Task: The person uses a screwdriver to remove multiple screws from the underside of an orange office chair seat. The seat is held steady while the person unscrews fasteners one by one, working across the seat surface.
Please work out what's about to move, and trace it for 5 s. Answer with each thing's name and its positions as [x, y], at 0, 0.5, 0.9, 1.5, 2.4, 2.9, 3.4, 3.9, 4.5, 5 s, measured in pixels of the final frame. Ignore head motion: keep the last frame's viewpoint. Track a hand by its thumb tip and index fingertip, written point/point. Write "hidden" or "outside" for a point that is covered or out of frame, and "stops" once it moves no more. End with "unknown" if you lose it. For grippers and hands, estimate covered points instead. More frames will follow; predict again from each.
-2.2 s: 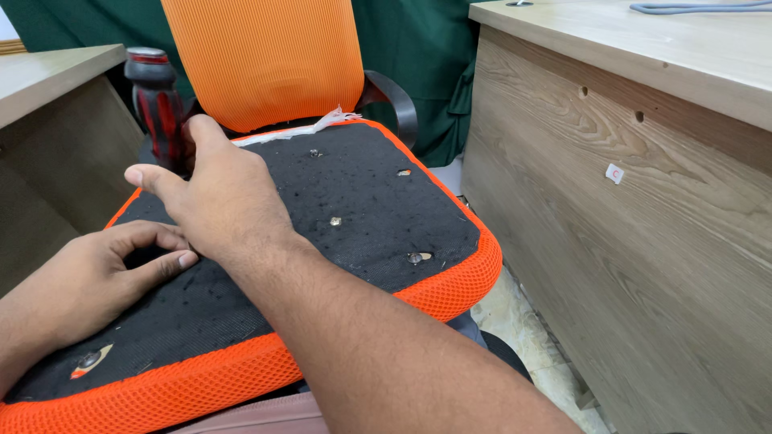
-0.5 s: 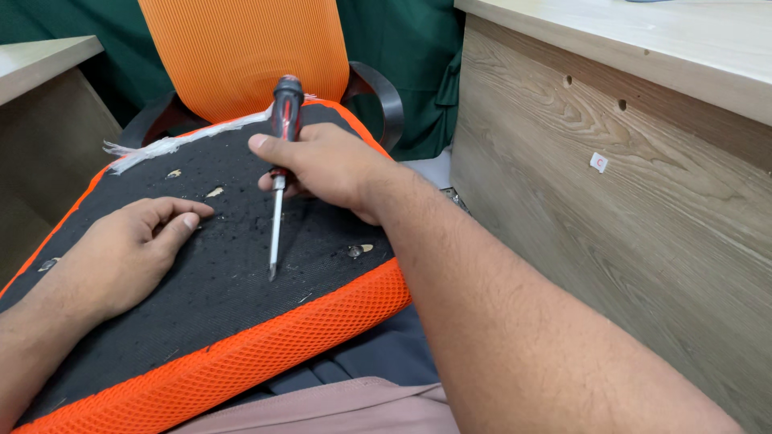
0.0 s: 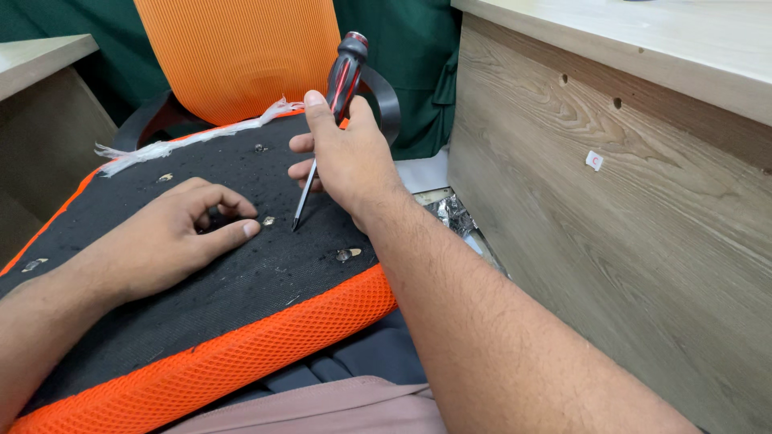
red and black screwdriver: [328, 127] [303, 114] [268, 113] [214, 130] [237, 129] [231, 129] [232, 129] [240, 128] [236, 127] [234, 126]
orange chair seat with black underside: [207, 247] [221, 251] stops
left hand: [256, 228]/[250, 218] [280, 218]/[266, 224] [280, 220]/[261, 228] [275, 219]/[254, 232] [271, 224]/[251, 234] [270, 224]/[256, 229] [272, 221]/[258, 229] [270, 222]/[260, 228] stops
right hand: [315, 96]/[324, 110] [282, 83]/[304, 109] [241, 106]/[264, 109] [231, 177]/[244, 167] [253, 197]/[258, 182] [254, 199]/[255, 182] [255, 202]/[252, 186] [257, 194]/[252, 181] [251, 193]/[253, 186] [252, 200]/[255, 186]

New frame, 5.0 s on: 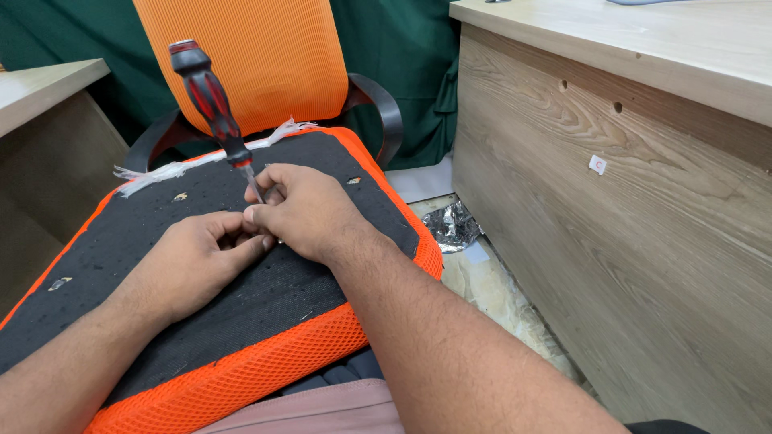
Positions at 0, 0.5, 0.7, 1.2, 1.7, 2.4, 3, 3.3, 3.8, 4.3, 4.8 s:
red and black screwdriver: [234, 147] [227, 151] [238, 147] [234, 146] [244, 147] [230, 151] [221, 151] [217, 158] [229, 148] [237, 144] [238, 147]
left hand: [275, 239]/[266, 241] [272, 239]/[261, 250] [271, 239]/[262, 248] [264, 240]/[260, 250] [266, 241]/[256, 247] [266, 236]/[255, 247] [264, 239]/[251, 247] [262, 236]/[249, 241] [262, 238]/[252, 250] [263, 236]/[252, 245] [265, 239]/[254, 251]
right hand: [253, 217]/[256, 203] [257, 219]/[255, 208] [259, 210]/[249, 203] [257, 208]/[251, 187] [260, 204]/[249, 184] [250, 212]/[249, 204] [248, 201]/[241, 196] [256, 215]/[249, 209] [253, 202]/[249, 195] [254, 200]/[242, 191] [258, 204]/[252, 201]

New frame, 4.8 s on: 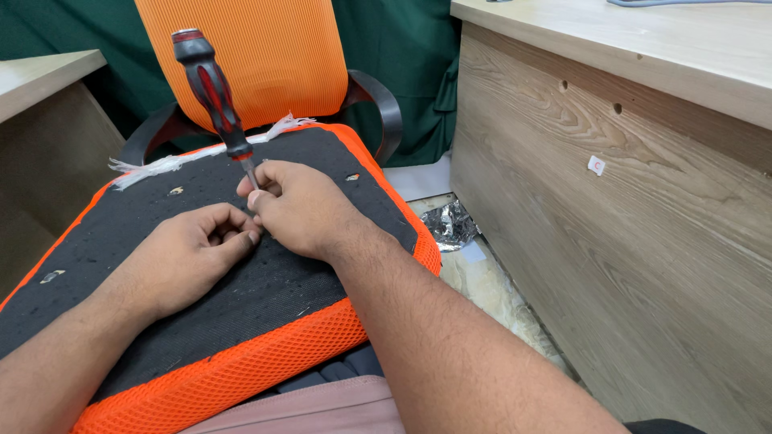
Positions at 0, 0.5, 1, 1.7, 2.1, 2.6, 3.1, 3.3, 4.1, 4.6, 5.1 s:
red and black screwdriver: [235, 140] [225, 142] [222, 147] [218, 140] [233, 139] [236, 136] [225, 138] [214, 140] [222, 139] [226, 138] [217, 140]
right hand: [255, 198]/[248, 195] [251, 207]/[248, 200] [245, 208]/[249, 200] [244, 190]/[233, 191] [247, 195]/[237, 192] [243, 197]/[242, 193] [240, 199]/[241, 193] [239, 196]/[233, 187] [242, 198]/[237, 190] [244, 195]/[242, 182] [247, 201]/[246, 190]

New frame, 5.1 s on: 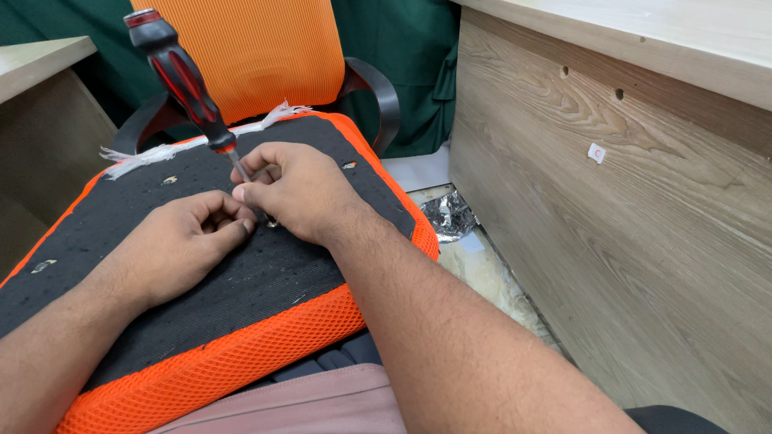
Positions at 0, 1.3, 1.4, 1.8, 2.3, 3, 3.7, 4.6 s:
red and black screwdriver: [215, 129] [217, 130] [222, 128] [242, 123] [233, 129] [221, 129] [229, 130] [228, 126]
right hand: [246, 191]/[246, 181] [242, 188]/[229, 181] [249, 188]/[235, 176] [252, 183]/[248, 172] [253, 197]/[249, 182] [252, 195]/[245, 182] [249, 188]/[236, 183] [250, 185]/[243, 181]

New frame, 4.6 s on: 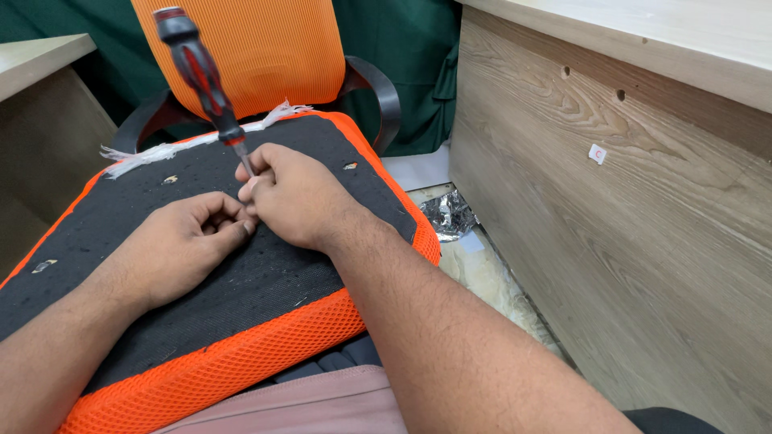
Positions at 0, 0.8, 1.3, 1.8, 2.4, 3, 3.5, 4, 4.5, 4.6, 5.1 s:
red and black screwdriver: [226, 124] [227, 128] [231, 128] [236, 149] [242, 206] stops
left hand: [255, 224]/[243, 235] [255, 225]/[247, 233] [257, 230]/[260, 226] [249, 217]/[248, 217] [236, 223]/[235, 203] stops
right hand: [247, 183]/[240, 179] [242, 174]/[231, 175] [249, 180]/[251, 183] [287, 167]/[274, 152] [285, 208]/[297, 192] [265, 218]/[283, 209] [252, 224]/[264, 221] [263, 227]/[291, 206] [270, 226]/[284, 220] [272, 226]/[290, 219] [269, 227]/[286, 207]

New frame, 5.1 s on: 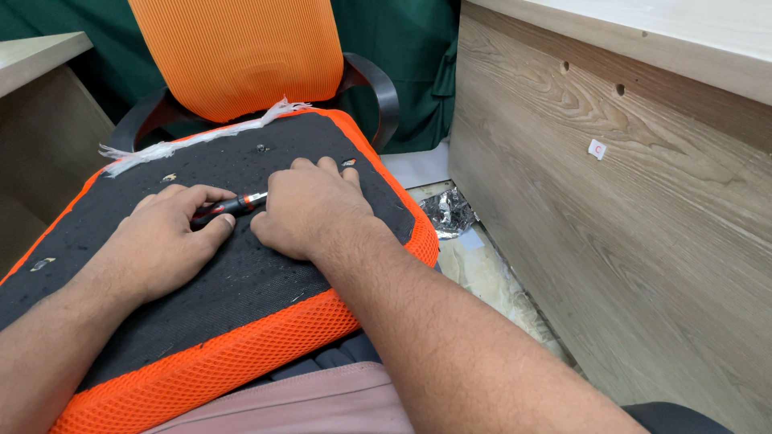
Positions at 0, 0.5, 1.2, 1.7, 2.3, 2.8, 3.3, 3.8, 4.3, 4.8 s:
red and black screwdriver: [240, 204] [239, 203] [239, 203] [239, 204] [239, 204] [238, 205] [205, 214] [220, 210] stops
right hand: [266, 224]/[283, 204] [267, 216]/[275, 211] [269, 208]/[287, 202] [264, 219]/[272, 207] [254, 231]/[262, 222] [260, 217]/[271, 216] [257, 235]/[255, 219] [259, 230]/[257, 213] [260, 226]/[262, 219] [245, 226]/[264, 214]

